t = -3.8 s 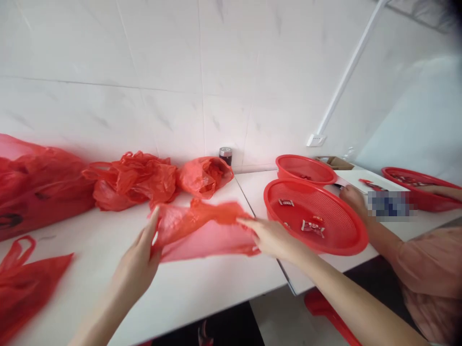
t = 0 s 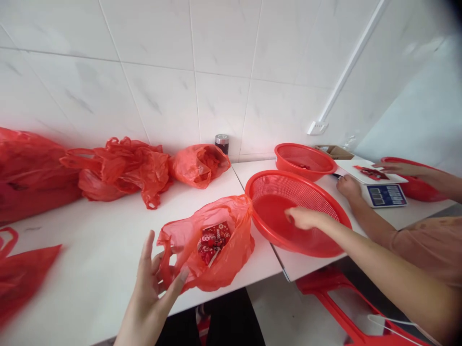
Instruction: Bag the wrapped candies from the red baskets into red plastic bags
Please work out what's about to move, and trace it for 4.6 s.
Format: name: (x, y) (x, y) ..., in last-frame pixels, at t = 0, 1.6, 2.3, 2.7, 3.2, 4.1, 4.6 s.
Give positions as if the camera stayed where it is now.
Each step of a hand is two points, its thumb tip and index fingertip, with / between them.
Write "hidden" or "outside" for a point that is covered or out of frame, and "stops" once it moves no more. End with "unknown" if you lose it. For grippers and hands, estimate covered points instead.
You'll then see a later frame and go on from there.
red plastic bag: (209, 242) (162, 289) (173, 247) (187, 263) (185, 252) (193, 238) (193, 238)
right hand: (281, 206)/(283, 207) (151, 196)/(129, 199) (188, 196)/(178, 191) (177, 219)/(176, 224) (224, 221)/(220, 228) (215, 212)/(214, 217) (218, 213)/(217, 214)

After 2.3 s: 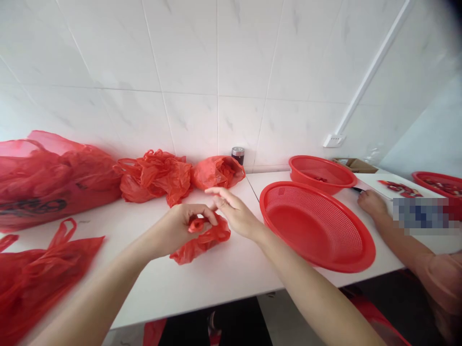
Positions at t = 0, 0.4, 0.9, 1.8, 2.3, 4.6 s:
red plastic bag: (202, 240) (211, 257) (206, 252) (210, 242) (210, 242) hidden
left hand: (201, 227)/(212, 228) (194, 224)/(207, 210) (165, 256)/(166, 262) (193, 225)/(194, 227) (191, 226)/(190, 229) (199, 271)/(200, 268)
right hand: (215, 199)/(206, 195) (205, 218)/(203, 223) (240, 227)/(237, 234) (231, 219)/(230, 223) (234, 220)/(232, 221) unknown

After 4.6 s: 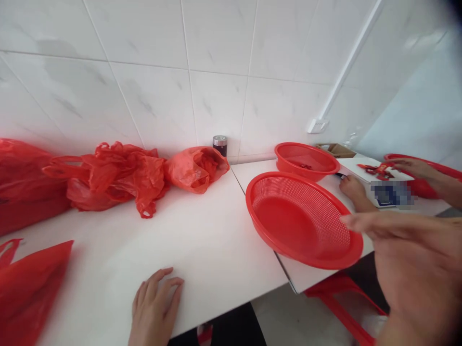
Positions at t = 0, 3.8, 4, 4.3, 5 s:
red bag stuffed with plastic bags: (198, 168) (200, 228) (195, 211) (205, 190) (189, 172)
left hand: (177, 290)/(180, 285) (184, 210)/(187, 205) (170, 186)/(171, 189) (174, 168)/(170, 158) (197, 200)/(200, 186)

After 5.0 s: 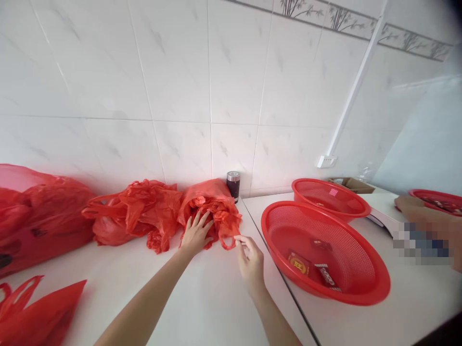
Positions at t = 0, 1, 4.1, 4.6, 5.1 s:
red plastic bag: (228, 226) (230, 335) hidden hidden outside
red bag stuffed with plastic bags: (206, 207) (212, 216) stops
red and gold wrapped candies: (299, 263) (299, 263) (299, 263) (302, 260) (306, 256)
left hand: (212, 237)/(215, 221) (183, 330)/(184, 326) unknown
right hand: (239, 245)/(234, 241) (312, 286)/(315, 279) (302, 267)/(303, 241) unknown

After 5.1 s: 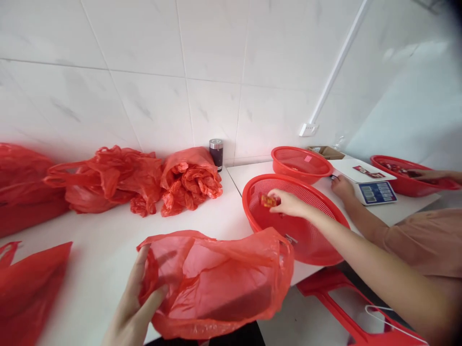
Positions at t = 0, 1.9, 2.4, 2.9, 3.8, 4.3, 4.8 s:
red plastic bag: (215, 284) hidden (205, 269) (201, 261) (157, 278) (153, 270) (178, 266)
red and gold wrapped candies: (269, 201) hidden (226, 262) hidden hidden hidden hidden
dark red wrapped candy bar: (291, 238) (282, 260) (204, 266) hidden hidden hidden hidden
right hand: (270, 210)/(266, 199) (286, 260)/(274, 241) (260, 249)/(260, 222) (259, 175)/(254, 170) (163, 211)/(166, 206) (155, 249)/(148, 256) (181, 217)/(172, 216)

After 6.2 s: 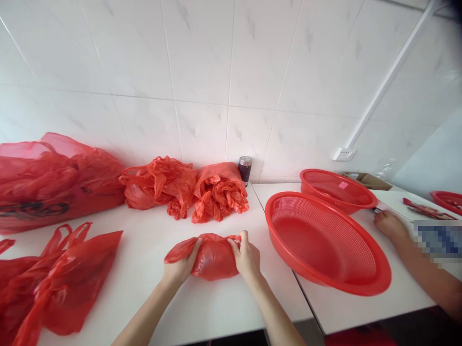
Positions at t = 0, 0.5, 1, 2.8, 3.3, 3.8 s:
red plastic bag: (213, 257) (216, 252) (216, 256) hidden outside hidden
left hand: (199, 241)/(200, 248) (204, 233)/(204, 238) (200, 238)/(200, 246) unknown
right hand: (232, 240)/(236, 242) (237, 236)/(237, 240) (241, 241)/(240, 242) (170, 282)/(179, 277) outside outside

